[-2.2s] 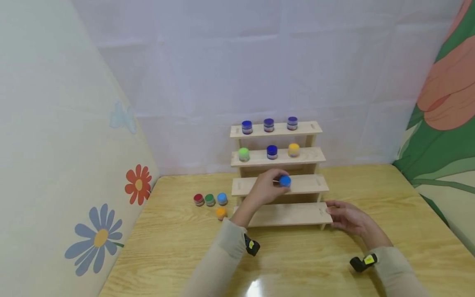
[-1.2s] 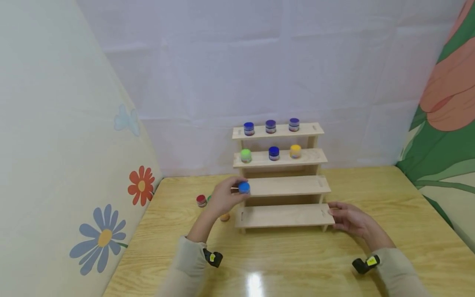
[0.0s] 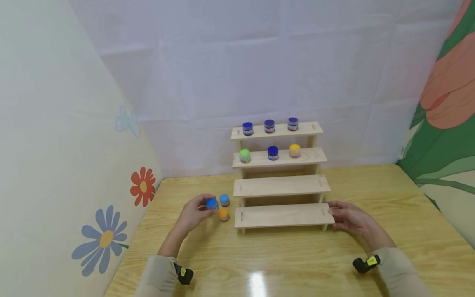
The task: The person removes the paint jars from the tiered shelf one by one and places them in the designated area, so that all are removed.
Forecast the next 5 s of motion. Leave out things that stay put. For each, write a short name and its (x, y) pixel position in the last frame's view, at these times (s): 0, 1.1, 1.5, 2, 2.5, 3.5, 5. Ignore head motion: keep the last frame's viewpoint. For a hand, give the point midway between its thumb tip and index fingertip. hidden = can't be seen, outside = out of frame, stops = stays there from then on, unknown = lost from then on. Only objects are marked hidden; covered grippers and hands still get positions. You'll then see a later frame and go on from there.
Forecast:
blue paint jar: (212, 204) (210, 214) stops
light green paint jar: (244, 155) (244, 155) (244, 155) (244, 155) (244, 155) (245, 155) (225, 165)
left hand: (200, 202) (199, 212) (199, 211) (206, 187) (216, 166) (231, 153) (214, 163)

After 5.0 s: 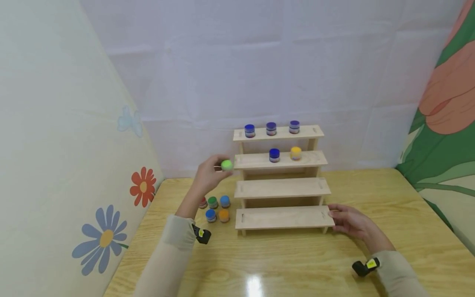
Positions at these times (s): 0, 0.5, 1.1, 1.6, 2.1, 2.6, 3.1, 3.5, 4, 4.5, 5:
light green paint jar: (227, 166) (220, 174) (210, 186) (201, 194) (195, 203) (196, 209) stops
left hand: (216, 164) (209, 173) (199, 183) (190, 191) (185, 200) (185, 207) (186, 209) (187, 211) (187, 198) (209, 176) (232, 161)

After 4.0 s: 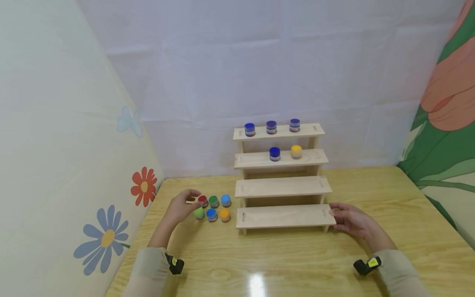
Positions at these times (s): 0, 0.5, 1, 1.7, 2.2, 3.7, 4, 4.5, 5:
dark blue paint jar: (275, 153) (275, 153) (275, 153) (275, 153) (275, 154) (263, 163) (253, 169) (240, 180) (229, 194)
left hand: (188, 197) (209, 175) (232, 160) (252, 153) (260, 151) (250, 162) (241, 168) (230, 179) (218, 192)

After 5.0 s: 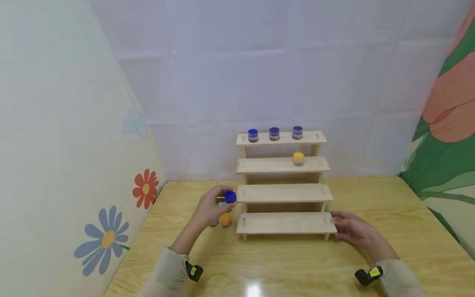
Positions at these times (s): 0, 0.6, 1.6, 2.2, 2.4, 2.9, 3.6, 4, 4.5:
dark blue paint jar: (231, 198) (223, 215) (222, 233) (221, 234) (222, 235) (222, 235) hidden hidden hidden
left hand: (220, 195) (212, 213) (211, 233) (211, 233) (211, 226) (227, 202) (263, 168) (276, 157) (284, 155)

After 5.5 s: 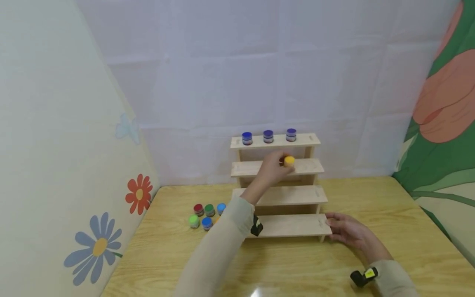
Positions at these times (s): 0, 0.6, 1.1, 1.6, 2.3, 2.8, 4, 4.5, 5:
yellow paint jar: hidden (271, 176) (242, 187) (218, 201) (203, 220) (200, 228) (203, 237) stops

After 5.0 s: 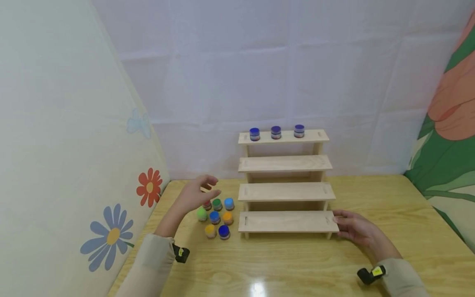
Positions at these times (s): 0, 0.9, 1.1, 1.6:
left hand: (205, 185) (226, 141) (230, 137) (234, 129)

